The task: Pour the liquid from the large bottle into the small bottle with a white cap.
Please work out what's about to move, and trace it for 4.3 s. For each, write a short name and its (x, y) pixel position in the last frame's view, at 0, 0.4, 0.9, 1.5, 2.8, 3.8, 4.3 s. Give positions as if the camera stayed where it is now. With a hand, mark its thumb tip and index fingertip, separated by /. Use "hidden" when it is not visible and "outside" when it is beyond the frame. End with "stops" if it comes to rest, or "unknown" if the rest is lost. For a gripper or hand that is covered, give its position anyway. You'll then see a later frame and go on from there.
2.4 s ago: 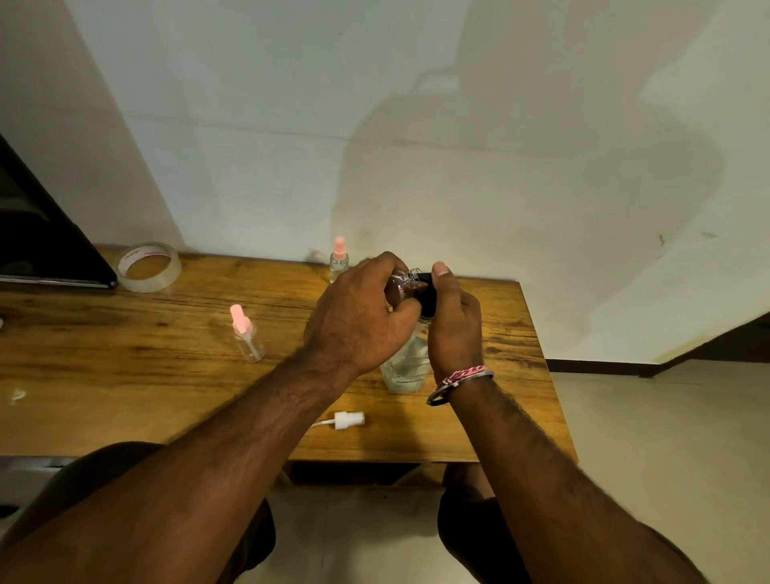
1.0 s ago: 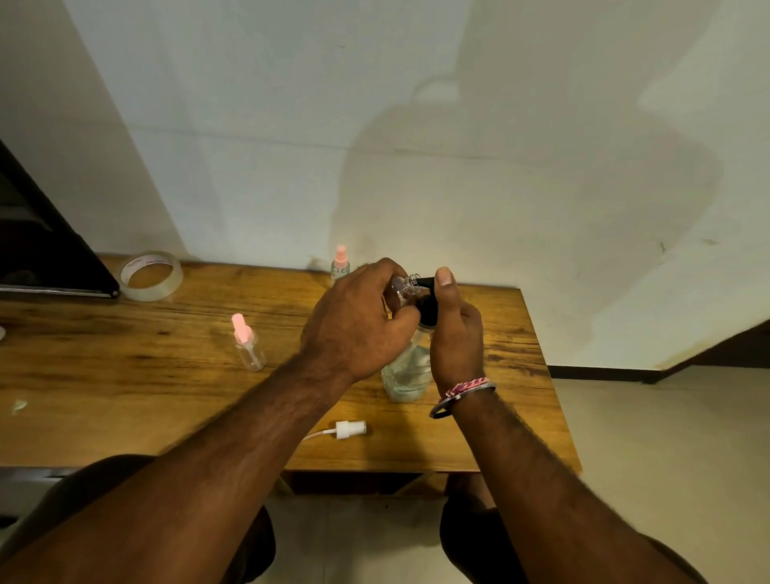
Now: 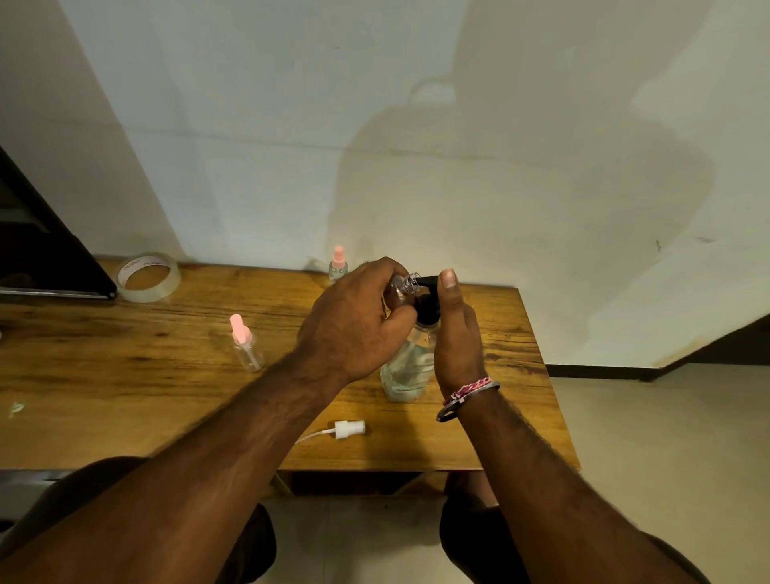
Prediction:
right hand: (450, 270)/(405, 287) (440, 271)/(404, 292) (440, 277)/(406, 294) (441, 272)/(402, 291) (442, 282)/(417, 297) (440, 273)/(406, 294) (442, 270)/(399, 291)

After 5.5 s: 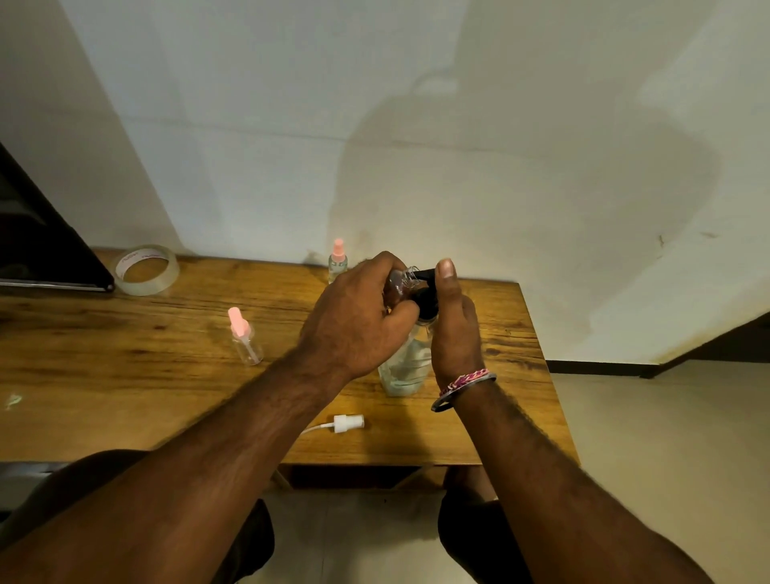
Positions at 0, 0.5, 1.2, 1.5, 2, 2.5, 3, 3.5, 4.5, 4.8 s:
right hand: (444, 260)/(399, 282) (436, 266)/(399, 284) (442, 263)/(399, 282) (435, 262)/(396, 284) (434, 267)/(404, 287) (439, 263)/(396, 281) (435, 272)/(407, 291) (437, 258)/(396, 280) stops

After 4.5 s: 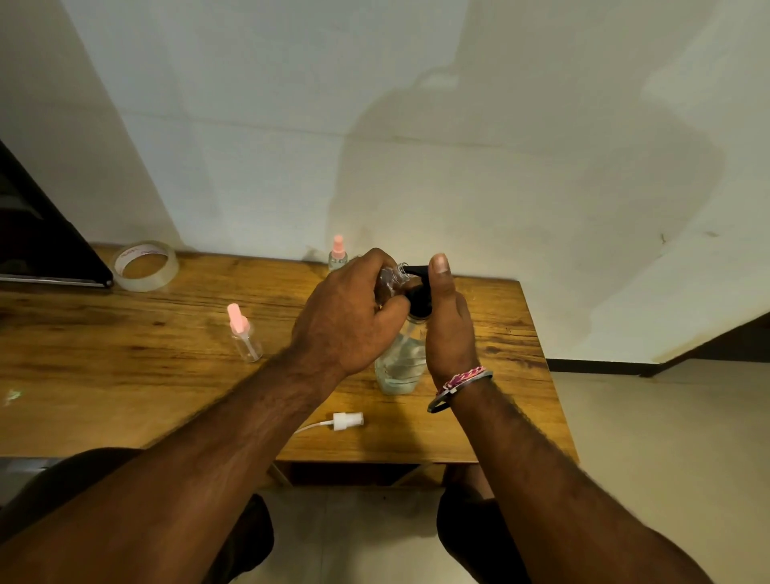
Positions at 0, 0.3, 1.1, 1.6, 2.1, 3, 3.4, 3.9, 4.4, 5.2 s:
right hand: (439, 263)/(396, 278) (434, 260)/(394, 281) (434, 260)/(393, 283) (431, 266)/(396, 284) (431, 270)/(410, 288) (434, 264)/(405, 293) (434, 259)/(394, 280) (436, 264)/(395, 278) (433, 271)/(410, 293) (431, 263)/(396, 283)

